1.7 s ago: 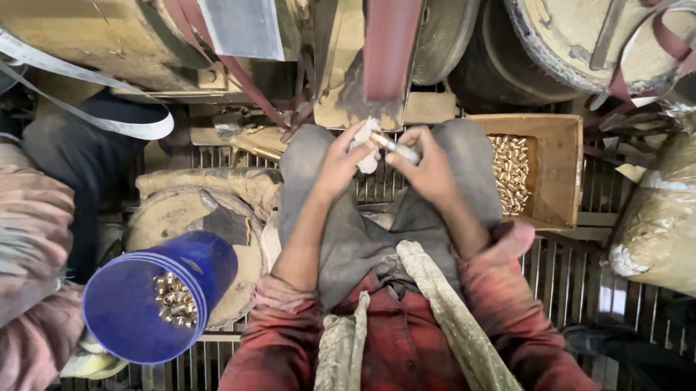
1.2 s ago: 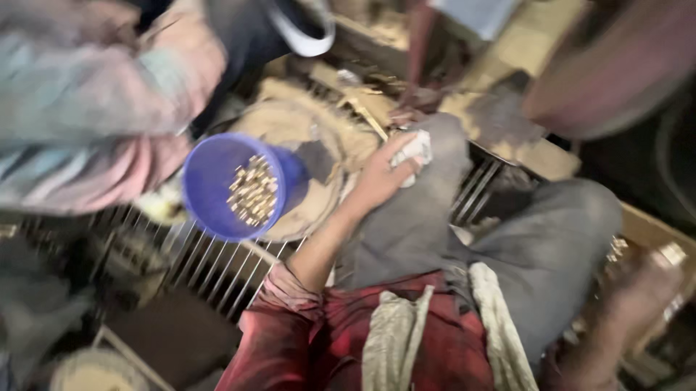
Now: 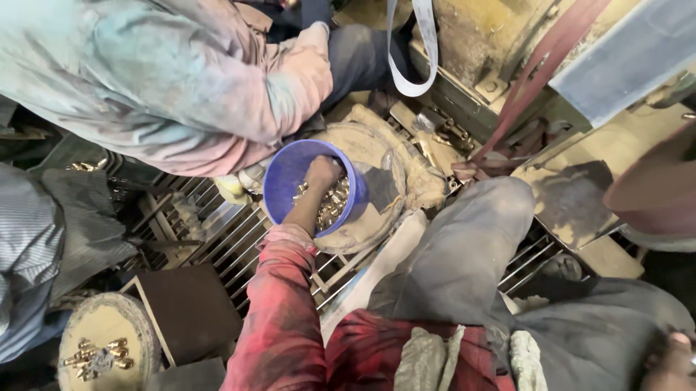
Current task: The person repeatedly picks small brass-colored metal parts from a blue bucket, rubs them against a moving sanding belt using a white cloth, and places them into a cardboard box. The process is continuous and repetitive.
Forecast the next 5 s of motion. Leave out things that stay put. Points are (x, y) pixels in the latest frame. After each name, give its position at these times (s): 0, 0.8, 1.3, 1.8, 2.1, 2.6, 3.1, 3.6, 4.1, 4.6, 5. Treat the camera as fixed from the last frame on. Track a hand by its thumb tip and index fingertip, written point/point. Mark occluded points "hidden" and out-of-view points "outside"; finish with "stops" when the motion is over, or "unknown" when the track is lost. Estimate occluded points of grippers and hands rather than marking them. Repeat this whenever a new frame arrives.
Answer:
white cloth: hidden (339, 177) (479, 253) (458, 199) (472, 211) (535, 250) (557, 240) stops
silver holder rod: hidden (643, 329) (522, 281) (578, 304) (592, 310) (581, 282) (608, 256) (607, 257) (609, 262) (613, 257) (611, 254)
small brass part: hidden (347, 155) (502, 259) (571, 276) (578, 283) (558, 260) (582, 235) (577, 239) (580, 243) (586, 236) (581, 237)
left hand: (338, 164)/(333, 162) (340, 157)/(349, 154) (501, 250)/(508, 256) (460, 193)/(463, 178) (473, 219)/(480, 205) (551, 255)/(556, 246) (573, 232)/(573, 238) (572, 229)/(572, 235) (569, 238)/(572, 236) (573, 231)/(580, 237) (572, 231)/(573, 236)
right hand: (685, 325)/(679, 318) (626, 324)/(646, 309) (511, 280)/(521, 266) (563, 300)/(575, 287) (575, 303)/(588, 292) (570, 283)/(584, 275) (598, 253)/(606, 248) (597, 249)/(597, 247) (598, 261)/(606, 256) (603, 257)/(612, 250) (603, 251)/(608, 248)

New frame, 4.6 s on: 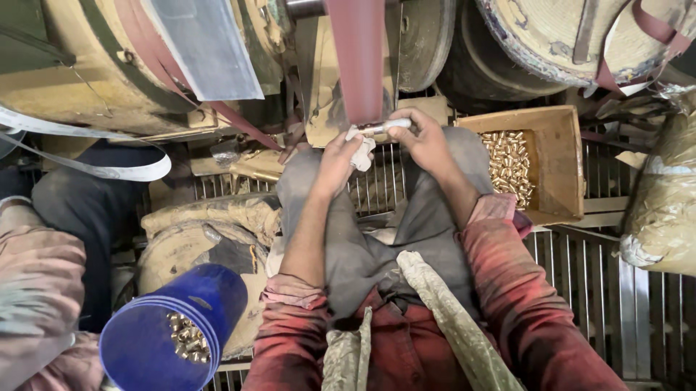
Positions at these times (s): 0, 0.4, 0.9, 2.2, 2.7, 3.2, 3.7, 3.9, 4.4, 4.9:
white cloth: (362, 151) (364, 149) (363, 145) (366, 146) (359, 153) (364, 147) (365, 147) (365, 146) (359, 166) (352, 178)
silver holder rod: (396, 124) (396, 121) (395, 118) (398, 121) (392, 130) (394, 122) (396, 120) (397, 121) (396, 164) (515, 145)
small brass part: (370, 129) (372, 130) (371, 125) (374, 130) (368, 132) (371, 127) (372, 128) (373, 128) (370, 155) hidden
left hand: (359, 136)/(368, 133) (363, 132)/(369, 133) (361, 127)/(369, 129) (363, 130)/(370, 129) (358, 138)/(365, 135) (361, 131)/(369, 130) (362, 129)/(369, 127) (362, 129)/(369, 126) (358, 160)/(365, 143) (356, 180)/(349, 160)
right hand: (391, 131)/(392, 120) (390, 125)/(391, 119) (387, 121)/(388, 115) (393, 114)/(390, 122) (386, 134)/(386, 124) (388, 127)/(389, 117) (388, 118)/(387, 118) (390, 113)/(387, 121) (383, 169)/(392, 152) (502, 159)/(502, 141)

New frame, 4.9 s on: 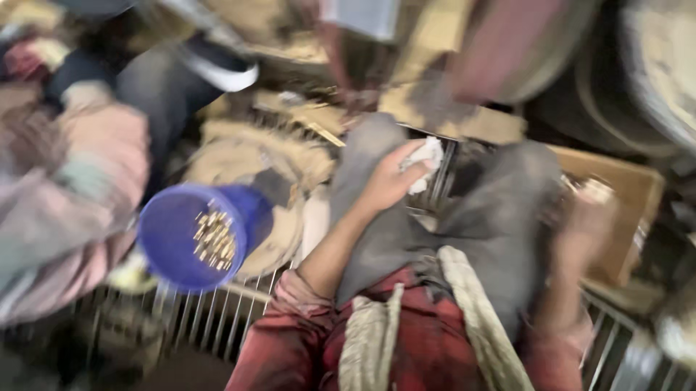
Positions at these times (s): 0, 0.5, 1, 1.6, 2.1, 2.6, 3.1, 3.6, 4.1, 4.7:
white cloth: (424, 162) (209, 197) (192, 206) (173, 216) (337, 186) (394, 193) (342, 155) (413, 166) (430, 143) (440, 135)
silver holder rod: (596, 193) hidden hidden (540, 171) (413, 193) (427, 193) (459, 190) (472, 188) (476, 141) (485, 123)
small brass part: hidden hidden hidden (171, 197) (337, 161) (414, 179) (442, 170) (446, 178) (450, 136) (457, 122)
left hand: (428, 165)/(427, 144) (213, 189)/(210, 181) (225, 185)/(223, 189) (177, 199)/(181, 200) (332, 173)/(342, 158) (411, 189)/(418, 174) (362, 163)/(350, 139) (420, 179)/(421, 155) (440, 139)/(442, 131) (450, 122)/(454, 122)
right hand: (576, 202)/(583, 185) (599, 218)/(595, 219) (576, 159)/(573, 155) (520, 171)/(528, 161) (403, 204)/(409, 180) (423, 198)/(418, 198) (446, 194)/(445, 178) (457, 195)/(464, 173) (467, 147)/(470, 137) (474, 122)/(475, 118)

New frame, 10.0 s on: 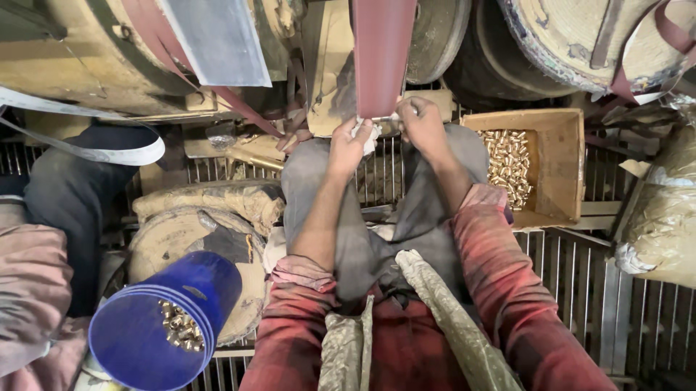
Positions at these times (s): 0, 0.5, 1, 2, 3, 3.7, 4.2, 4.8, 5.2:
white cloth: (368, 136) (363, 150) (271, 190) hidden (162, 298) (337, 205) (284, 188) (357, 163) (364, 142)
silver holder rod: (406, 111) (406, 146) (434, 145) (485, 143) (417, 170) (384, 200) (419, 180) (399, 148) (401, 120)
small brass part: (380, 118) (377, 140) hidden hidden hidden hidden hidden hidden hidden
small brass part: hidden hidden hidden hidden (170, 274) (362, 196) (388, 173) (372, 148) (375, 122)
left hand: (370, 120)/(375, 117) (366, 149)/(366, 129) (281, 196)/(263, 176) (173, 255)/(175, 263) (159, 291)/(151, 285) (348, 199)/(346, 184) (287, 194)/(281, 178) (360, 151)/(366, 141) (366, 126)/(374, 126)
right hand: (401, 103)/(396, 113) (393, 149)/(401, 139) (536, 142)/(524, 150) (468, 142)/(470, 141) (413, 182)/(415, 158) (377, 200)/(370, 193) (407, 189)/(408, 172) (391, 157)/(390, 143) (391, 124)/(391, 117)

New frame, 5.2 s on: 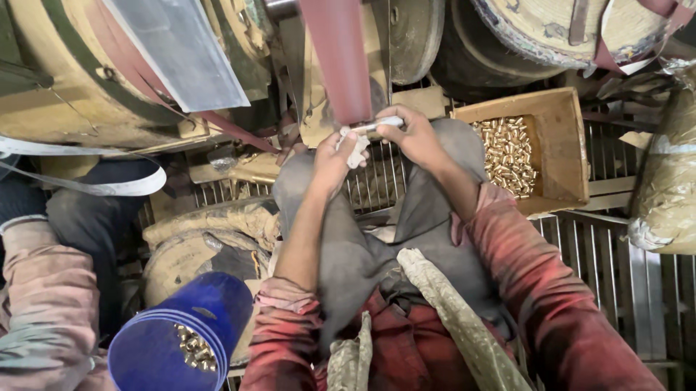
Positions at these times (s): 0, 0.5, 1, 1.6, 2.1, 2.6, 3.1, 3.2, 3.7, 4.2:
silver holder rod: (388, 123) (391, 117) (388, 115) (391, 120) (394, 114) (389, 112) (389, 116) (389, 116) (397, 112) (387, 124)
right hand: (378, 128)/(378, 121) (379, 122)/(379, 117) (378, 121)/(379, 113) (384, 124)/(383, 118) (383, 113)/(383, 116) (380, 116)/(381, 109) (381, 121)/(383, 112) (381, 120)/(383, 114) (387, 108)/(384, 115) (381, 126)/(382, 120)

